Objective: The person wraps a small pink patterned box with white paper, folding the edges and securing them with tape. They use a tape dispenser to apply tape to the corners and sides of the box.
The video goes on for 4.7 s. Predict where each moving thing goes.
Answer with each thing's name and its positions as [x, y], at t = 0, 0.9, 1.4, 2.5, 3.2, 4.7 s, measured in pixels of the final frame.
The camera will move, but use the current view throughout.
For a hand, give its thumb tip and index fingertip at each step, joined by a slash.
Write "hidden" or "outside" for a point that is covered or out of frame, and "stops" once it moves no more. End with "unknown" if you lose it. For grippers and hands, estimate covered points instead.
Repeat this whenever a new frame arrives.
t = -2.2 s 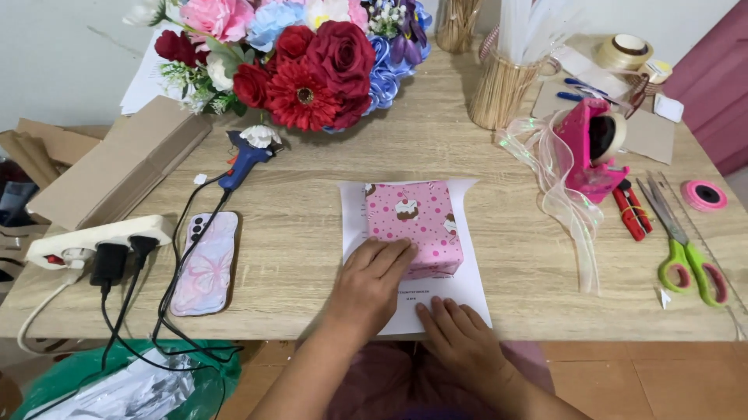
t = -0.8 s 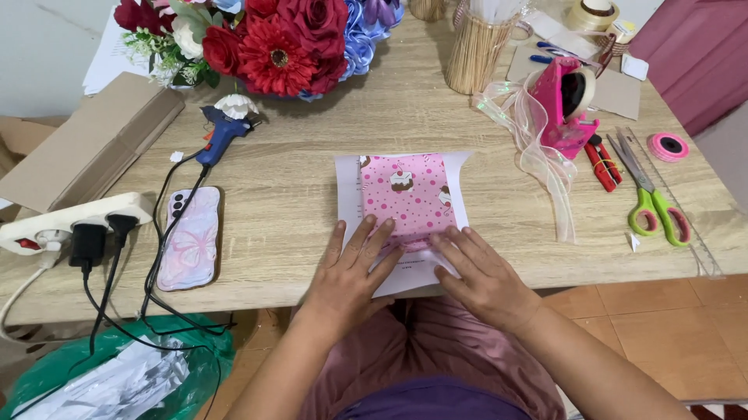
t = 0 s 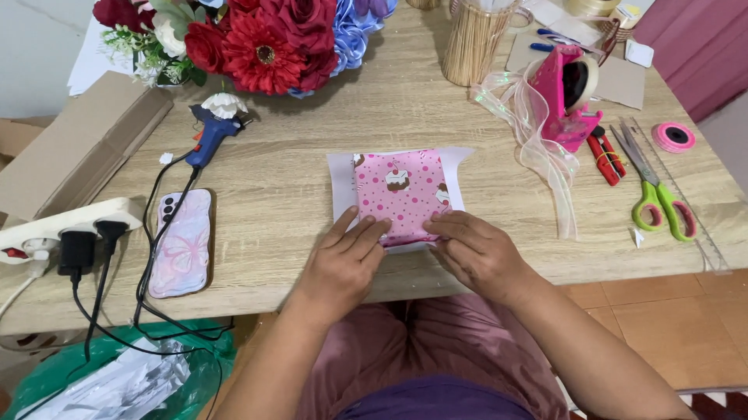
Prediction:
pink patterned box: [402, 196] [400, 193] [399, 195] [400, 190] [404, 187] [403, 180]
white wrapping paper: [404, 247] [405, 244] [339, 195] [343, 190] [345, 185] [343, 179]
pink tape dispenser: [568, 98] [568, 98] [568, 98] [568, 98] [567, 98] [544, 104]
left hand: [391, 245]/[383, 245] [391, 238]/[387, 237] [395, 242]/[398, 232] [392, 236]/[396, 231] [399, 234]/[401, 225] [400, 229]/[400, 221]
right hand: [433, 241]/[441, 248] [425, 240]/[433, 240] [421, 242]/[430, 244] [422, 230]/[416, 222] [625, 99]/[624, 100] [600, 112]/[596, 122]

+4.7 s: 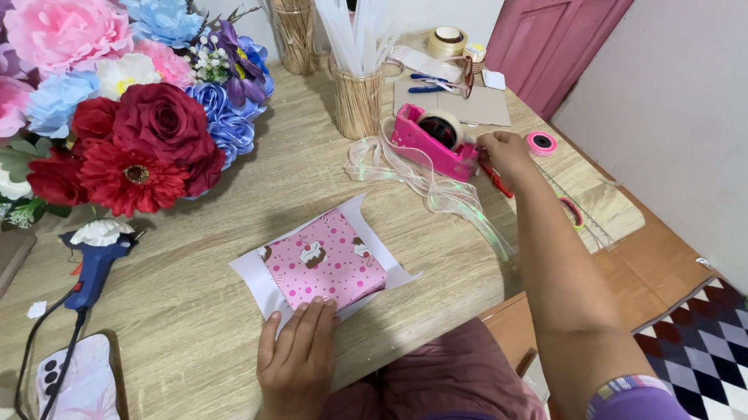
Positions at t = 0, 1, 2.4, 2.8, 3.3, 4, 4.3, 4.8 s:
pink patterned box: [324, 261] [325, 258] [313, 264] [309, 266] [305, 268] [306, 261] [305, 259] [304, 244]
white wrapping paper: [259, 280] [261, 272] [246, 286] [243, 290] [243, 291] [240, 292] [255, 316] [332, 302]
left hand: [335, 312]/[332, 304] [330, 307]/[329, 297] [326, 307]/[326, 302] [323, 306]/[323, 302] [324, 305]/[326, 300] [328, 304]/[327, 294] [367, 335]/[354, 309] [272, 278]/[260, 244]
right hand: [479, 140]/[480, 149] [483, 145]/[487, 147] [348, 320]/[332, 310] [345, 302]/[327, 304] [335, 293]/[346, 279] [348, 284]/[349, 286] [358, 245]/[358, 249] [357, 271]/[341, 226]

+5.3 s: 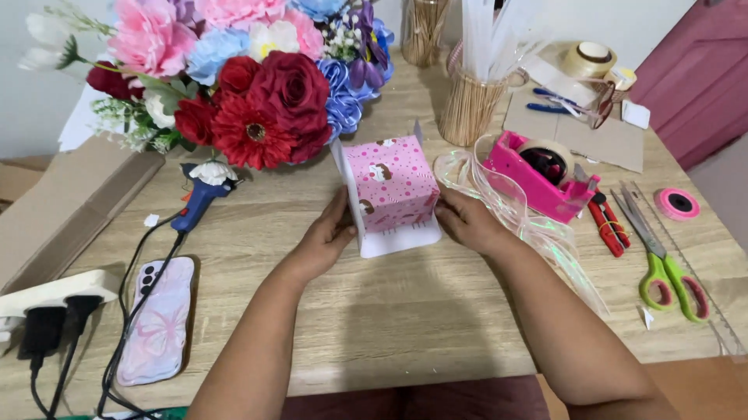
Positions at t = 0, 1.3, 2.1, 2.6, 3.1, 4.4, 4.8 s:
left hand: [354, 227]/[346, 186] [368, 227]/[338, 182] [371, 229]/[346, 182] [377, 228]/[348, 183] stops
right hand: [434, 211]/[425, 183] [420, 222]/[437, 175] [417, 222]/[426, 181] [415, 221]/[427, 184] [417, 221]/[432, 187] [423, 212]/[438, 177] [423, 216]/[437, 179]

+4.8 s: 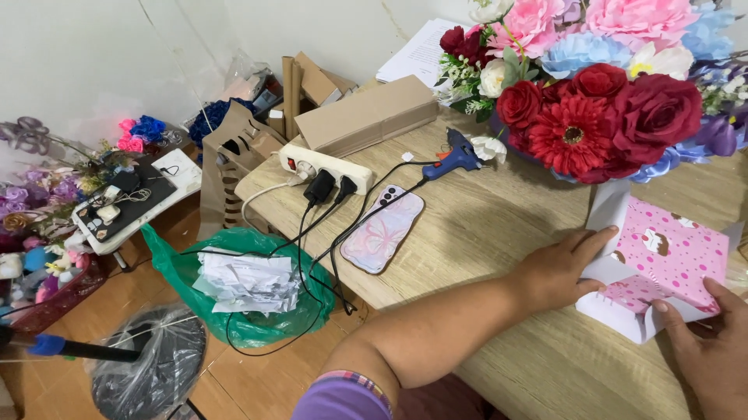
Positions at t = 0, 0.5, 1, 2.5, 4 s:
right hand: [660, 306]/[710, 282] [662, 308]/[711, 282] [660, 309]/[709, 281] [654, 304]/[694, 281] [659, 303]/[703, 283]

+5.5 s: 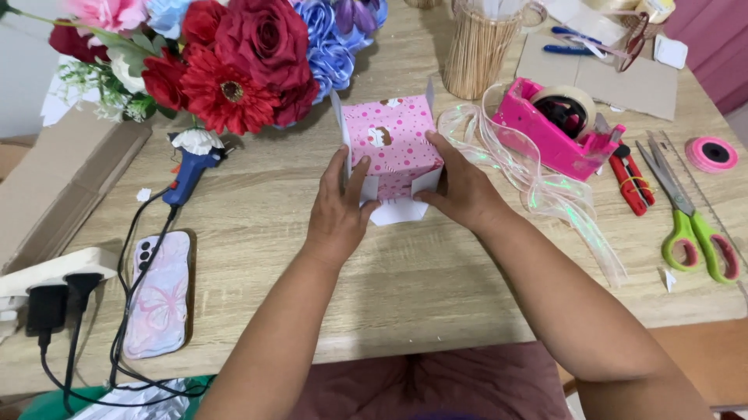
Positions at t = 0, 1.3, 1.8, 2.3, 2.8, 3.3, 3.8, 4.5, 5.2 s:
white wrapping paper: [399, 209] [396, 205] [398, 204] [399, 202] [398, 203] [395, 190] [395, 188] [363, 167] [396, 185]
left hand: [377, 201]/[366, 160] [358, 207]/[364, 210] [373, 219]/[369, 213] [374, 223]/[371, 216] [363, 209]/[370, 213] [363, 193]/[364, 195] [367, 193]/[367, 192] [368, 199]/[362, 199] [365, 191]/[357, 192]
right hand: [416, 199]/[430, 134] [418, 196]/[440, 130] [424, 188]/[434, 137] [424, 185]/[436, 137] [426, 186]/[441, 134] [429, 216]/[442, 173] [430, 180]/[427, 179] [435, 174]/[438, 175] [432, 172]/[447, 171]

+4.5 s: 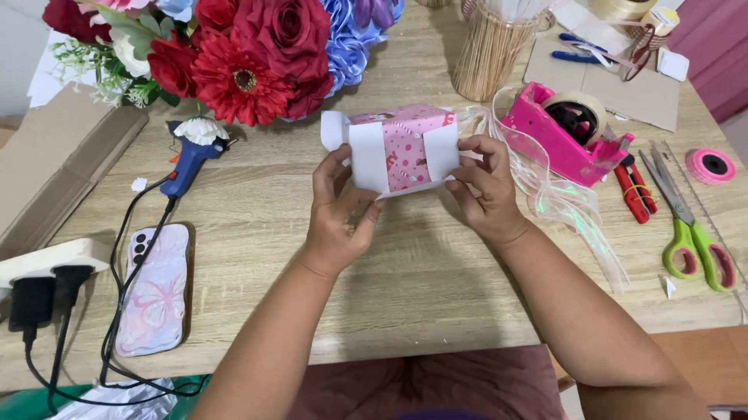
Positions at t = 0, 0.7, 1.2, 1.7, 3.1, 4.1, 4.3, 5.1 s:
pink patterned box: [403, 148] [406, 152] [402, 142] [392, 146] [390, 153] stops
white wrapping paper: [376, 166] [410, 185] [409, 190] [410, 190] [424, 196] [322, 172] stops
pink tape dispenser: [568, 132] [568, 132] [568, 132] [568, 132] [568, 132] [568, 132] [560, 136] [563, 147]
left hand: [380, 198]/[374, 199] [378, 190]/[370, 191] [382, 193]/[353, 154] [382, 199]/[388, 166] [405, 214]/[438, 165] [391, 212]/[428, 141] stops
right hand: [449, 176]/[452, 177] [446, 174]/[461, 173] [445, 176]/[486, 127] [436, 175]/[439, 146] [438, 175]/[434, 149] [637, 115]/[637, 112] [620, 134]/[618, 139] [634, 136]/[626, 146]

